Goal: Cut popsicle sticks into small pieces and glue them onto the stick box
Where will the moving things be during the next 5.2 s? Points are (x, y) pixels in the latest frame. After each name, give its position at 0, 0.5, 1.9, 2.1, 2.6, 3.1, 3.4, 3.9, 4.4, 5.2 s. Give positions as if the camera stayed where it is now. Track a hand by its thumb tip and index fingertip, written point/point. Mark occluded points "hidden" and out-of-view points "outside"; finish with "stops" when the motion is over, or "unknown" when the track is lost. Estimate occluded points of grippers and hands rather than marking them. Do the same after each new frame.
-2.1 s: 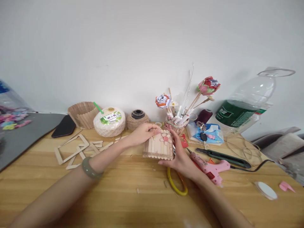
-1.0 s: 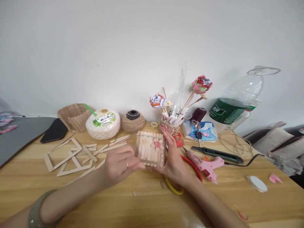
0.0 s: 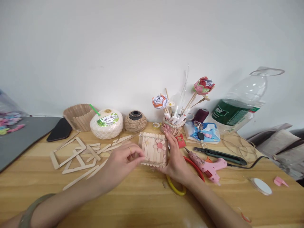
small cut popsicle stick piece: (144, 158) (147, 150) hidden hidden (150, 151) (148, 150) hidden hidden hidden hidden
left hand: (143, 157)/(143, 161) (144, 151)/(145, 153) (146, 152)/(146, 156) (142, 151)/(141, 156) (145, 150)/(151, 152) (145, 149)/(149, 150) (145, 151)/(146, 152) (145, 151)/(147, 151) (146, 151)/(136, 134) (148, 155)/(142, 138)

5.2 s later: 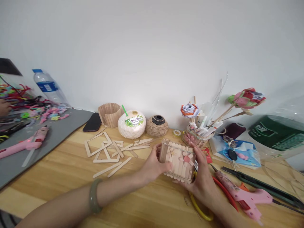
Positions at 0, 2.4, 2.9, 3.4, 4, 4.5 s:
popsicle stick box with flower decorations: (178, 161) (164, 147) stops
left hand: (174, 166)/(165, 145) (159, 150)/(157, 148) (159, 150)/(157, 150) (158, 147)/(156, 149) (157, 147)/(156, 148) (156, 147)/(156, 146)

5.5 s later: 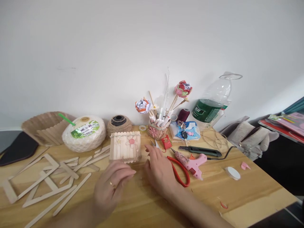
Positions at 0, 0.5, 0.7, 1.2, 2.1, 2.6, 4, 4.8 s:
small cut popsicle stick piece: hidden (136, 168) (135, 168) (136, 168) (154, 144) (140, 174) hidden (142, 160)
left hand: (128, 170)/(135, 172) (131, 168)/(132, 166) (131, 168)/(133, 166) (133, 168)/(135, 168) (150, 200)/(153, 195) (143, 197)/(143, 197) (139, 194)/(143, 195) (143, 160)/(140, 162)
right hand: (150, 162)/(143, 148) (139, 171)/(134, 172) (138, 170)/(134, 172) (138, 169)/(135, 170) (156, 148)/(157, 148) (146, 172)/(142, 176) (148, 172)/(143, 177) (146, 161)/(142, 163)

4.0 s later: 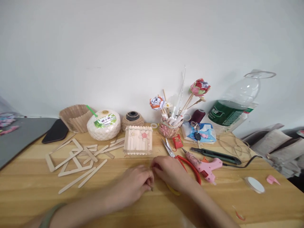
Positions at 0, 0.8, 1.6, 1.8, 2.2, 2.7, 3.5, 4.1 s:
small cut popsicle stick piece: hidden (154, 153) (155, 158) (156, 160) (156, 161) (157, 163) (157, 164) (155, 159)
left hand: (149, 186)/(152, 188) (155, 153)/(152, 155) (156, 157)/(152, 160) (159, 158)/(153, 162) (158, 159)/(154, 163) (156, 162)/(155, 164) (151, 160)/(146, 162) (154, 161)/(157, 159)
right hand: (158, 167)/(153, 171) (158, 154)/(153, 156) (156, 156)/(155, 165) (156, 158)/(155, 165) (157, 159)/(156, 165) (157, 162)/(156, 168) (156, 160)/(158, 170) (155, 158)/(154, 164)

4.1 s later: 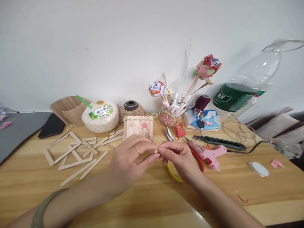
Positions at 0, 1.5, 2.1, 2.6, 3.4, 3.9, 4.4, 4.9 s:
small cut popsicle stick piece: (157, 151) (157, 149) (155, 148) (158, 153) (156, 147) (152, 146) (156, 143) (156, 141)
left hand: (156, 152)/(160, 151) (157, 147)/(158, 151) (155, 144)/(157, 151) (158, 150)/(157, 150) (151, 146)/(160, 146) (135, 123)/(134, 124) (135, 127)/(133, 127) (136, 132)/(135, 131)
right hand: (157, 149)/(156, 156) (156, 150)/(160, 155) (156, 151)/(157, 155) (156, 150)/(156, 153) (156, 148)/(152, 145) (154, 149)/(151, 147) (158, 144)/(156, 145) (161, 142)/(157, 144)

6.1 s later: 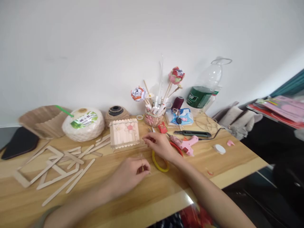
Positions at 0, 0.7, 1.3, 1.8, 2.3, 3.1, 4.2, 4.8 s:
small cut popsicle stick piece: (143, 139) (143, 139) (142, 139) (143, 139) (143, 139) (142, 140) (143, 140) (148, 132)
left hand: (148, 171)/(150, 176) (147, 172)/(147, 175) (144, 165)/(147, 166) (142, 160)/(144, 162) (142, 157)/(145, 158) (143, 157)/(145, 157) (143, 159)/(144, 160) (142, 159)/(146, 159)
right hand: (146, 140)/(142, 142) (145, 140)/(142, 142) (144, 139)/(142, 143) (146, 138)/(143, 141) (146, 139)/(142, 142) (145, 140)/(142, 143) (146, 140)/(142, 142) (150, 132)/(147, 133)

